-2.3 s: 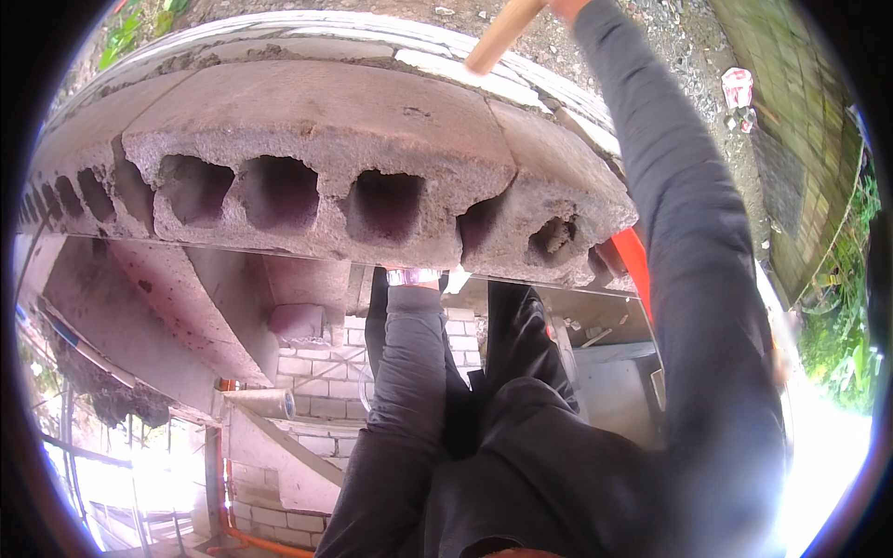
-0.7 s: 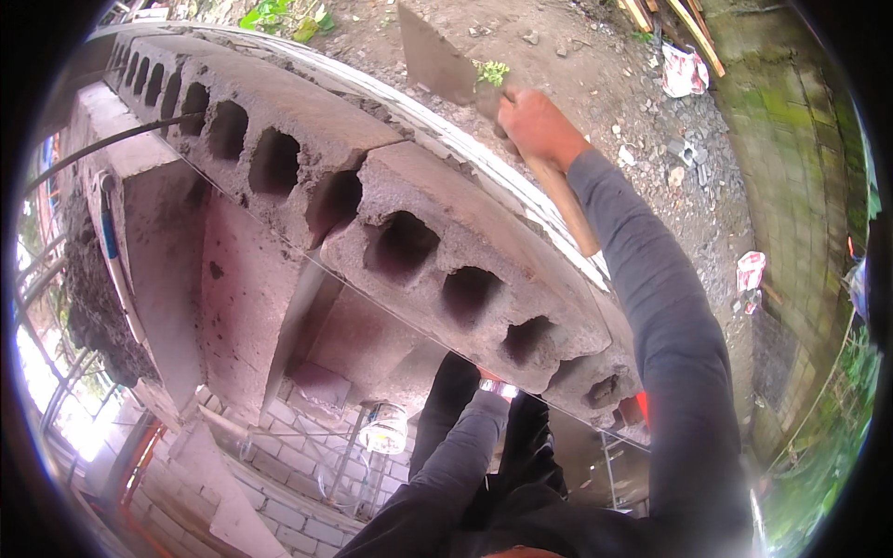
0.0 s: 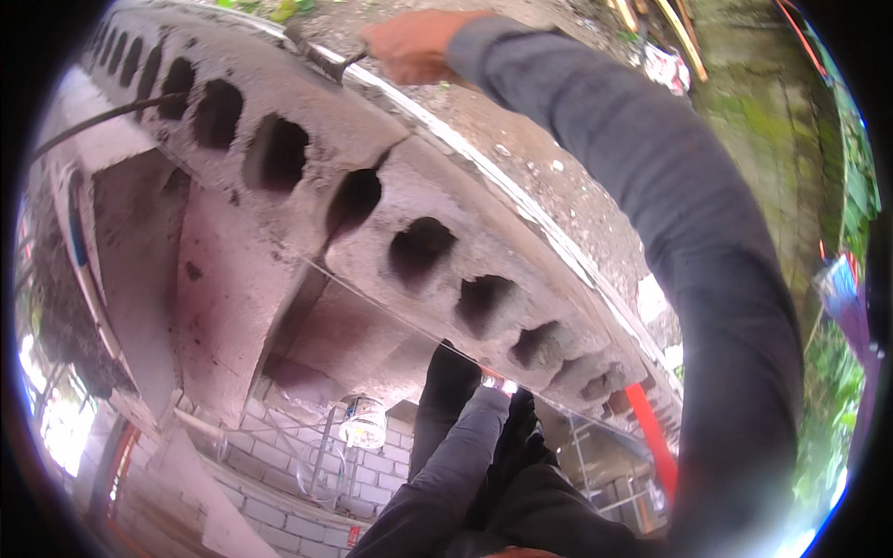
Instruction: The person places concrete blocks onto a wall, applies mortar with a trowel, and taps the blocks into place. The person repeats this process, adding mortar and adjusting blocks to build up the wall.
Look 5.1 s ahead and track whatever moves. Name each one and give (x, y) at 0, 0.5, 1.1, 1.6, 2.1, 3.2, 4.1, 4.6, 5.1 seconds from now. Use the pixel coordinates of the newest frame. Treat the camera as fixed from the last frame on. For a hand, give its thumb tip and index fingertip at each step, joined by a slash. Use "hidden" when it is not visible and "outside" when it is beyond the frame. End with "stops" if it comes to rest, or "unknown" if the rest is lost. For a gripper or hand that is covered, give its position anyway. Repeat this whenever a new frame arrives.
wooden-handled masonry trowel: (335, 64) (613, 300) (586, 119) (569, 129) (554, 144) (540, 140) (515, 59) (410, 65) (416, 70)
right hand: (380, 66)/(377, 70) (651, 319)/(642, 310) (584, 142)/(589, 132) (598, 80)/(593, 83) (572, 102)/(574, 107) (552, 107)/(552, 106) (530, 24)/(525, 27) outside/(452, 3) (450, 17)/(451, 22)

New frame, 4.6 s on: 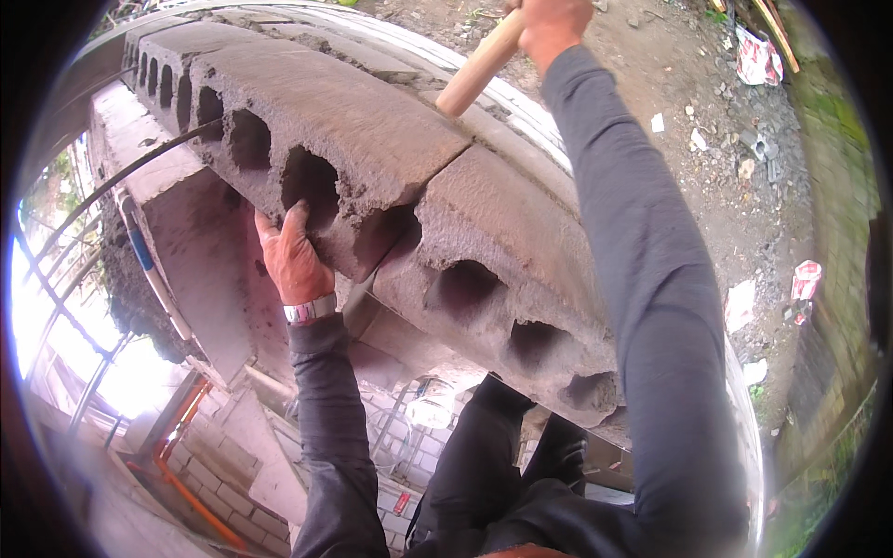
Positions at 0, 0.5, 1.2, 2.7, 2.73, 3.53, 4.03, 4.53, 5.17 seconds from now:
wooden-handled masonry trowel: (495, 49) (505, 54) (550, 37) outside outside outside (387, 51) (374, 42) (353, 49)
left hand: (297, 203)/(281, 181) (311, 193)/(285, 164) (308, 199)/(280, 176) (293, 158)/(287, 116) (292, 159)/(286, 117) (299, 146)/(295, 109) (292, 137)/(295, 115) (298, 143)/(305, 126) (294, 154)/(299, 121)
right hand: outside outside outside outside outside outside (381, 110)/(413, 71) (371, 103)/(381, 64) (368, 109)/(383, 62)

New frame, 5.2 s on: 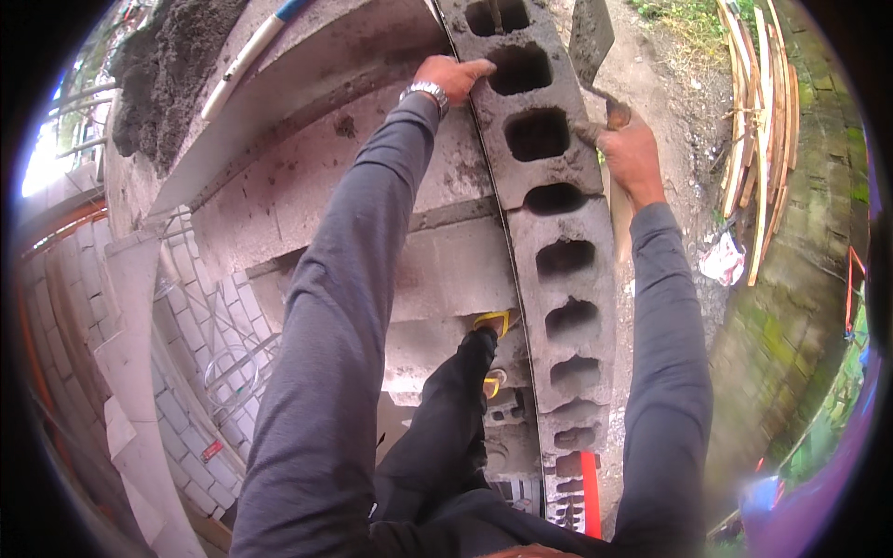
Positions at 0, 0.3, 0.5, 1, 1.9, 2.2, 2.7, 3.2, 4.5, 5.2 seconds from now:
wooden-handled masonry trowel: (607, 98) (608, 99) (621, 109) (687, 200) (631, 434) (627, 427) (627, 416) (618, 441) (501, 504) (523, 502)
left hand: (465, 82)/(491, 69) (461, 89)/(490, 66) (464, 89)/(488, 62) (467, 68)/(453, 75) (555, 317)/(531, 292) (549, 316)/(533, 296) (552, 319)/(536, 298) (533, 306)/(549, 297) (556, 419)/(543, 391) (557, 424)/(546, 396)
right hand: (584, 128)/(603, 114) (581, 127)/(608, 115) (607, 130)/(639, 129) (661, 217)/(683, 216) (603, 433)/(623, 432) (597, 431)/(615, 431) (601, 420)/(619, 415) (596, 439)/(611, 435) (495, 514)/(508, 513) (512, 514)/(521, 513)

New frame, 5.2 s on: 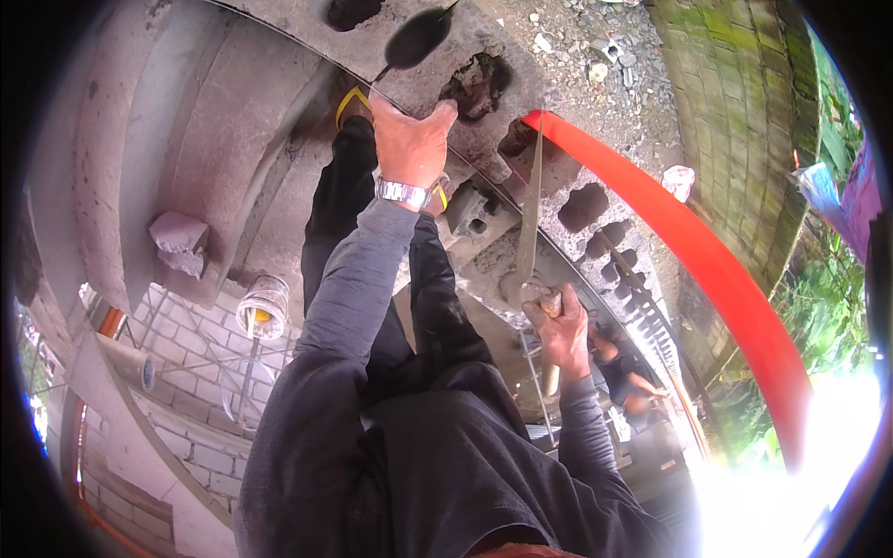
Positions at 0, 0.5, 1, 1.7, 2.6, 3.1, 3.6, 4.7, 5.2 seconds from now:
wooden-handled masonry trowel: (533, 279) (531, 277) (554, 266) (516, 274) (512, 294) hidden (574, 17) (547, 44) (542, 40)
left hand: (449, 104)/(403, 85) (450, 104)/(397, 86) (449, 128)/(419, 111) (384, 149)/(385, 135) (333, 139)/(342, 116) (424, 146)/(418, 135) (435, 165)/(430, 138) (438, 142)/(430, 141) (442, 157)/(436, 141)
right hand: (530, 307)/(545, 298) (530, 300)/(543, 291) (541, 304)/(553, 293) (525, 304)/(540, 294) (523, 343)/(547, 318) unknown

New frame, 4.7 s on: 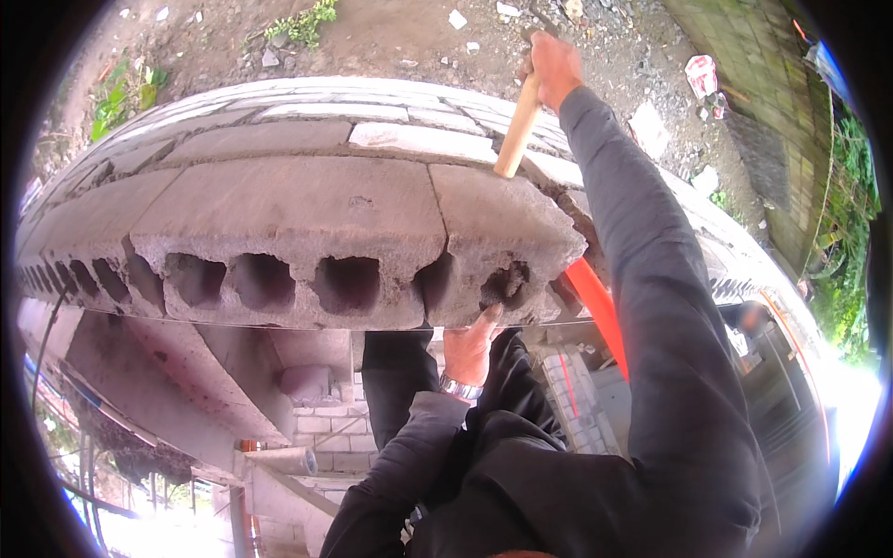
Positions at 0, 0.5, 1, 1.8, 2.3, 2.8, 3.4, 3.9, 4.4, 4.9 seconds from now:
wooden-handled masonry trowel: (530, 91) (524, 94) (525, 102) (551, 386) (618, 348) (613, 349) (581, 376) (591, 367) (598, 359) (595, 305)
left hand: (492, 308)/(484, 294) (501, 315)/(489, 292) (488, 304)/(481, 283) (527, 288)/(471, 274) (502, 267)/(438, 266) (370, 373)/(353, 366) (398, 426)/(387, 416) (394, 418)/(393, 410) (435, 431)/(420, 424) (441, 407)/(426, 398)
right hand: (516, 42)/(516, 41) (522, 38)/(516, 40) outside (570, 415)/(587, 388) (629, 384)/(637, 370) (617, 371)/(620, 362) (578, 391)/(580, 392) (581, 384)/(582, 385) (595, 363)/(597, 364) (614, 324)/(615, 319)

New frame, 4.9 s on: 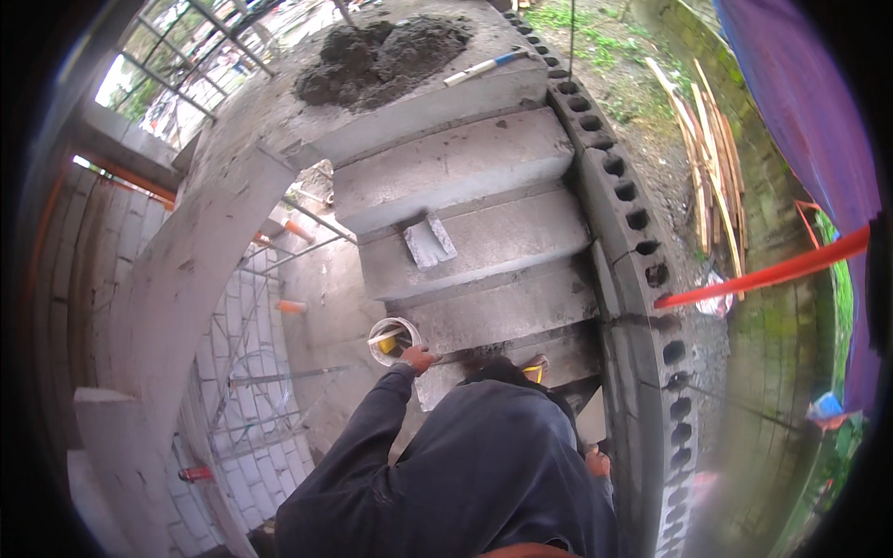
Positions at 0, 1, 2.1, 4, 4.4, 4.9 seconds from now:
wooden-handled masonry trowel: (592, 425) (553, 473) (398, 245) (395, 140) (366, 119) (339, 88)
left hand: (436, 357)/(426, 346) (381, 295)/(383, 290) (401, 235)/(411, 235) (402, 185)/(401, 190) (418, 201)/(415, 207) (403, 185)/(406, 189)
right hand: (588, 455)/(589, 456) (541, 487)/(550, 491) (421, 261)/(415, 251) (397, 153)/(402, 154) (363, 127)/(369, 129) (331, 89)/(333, 91)

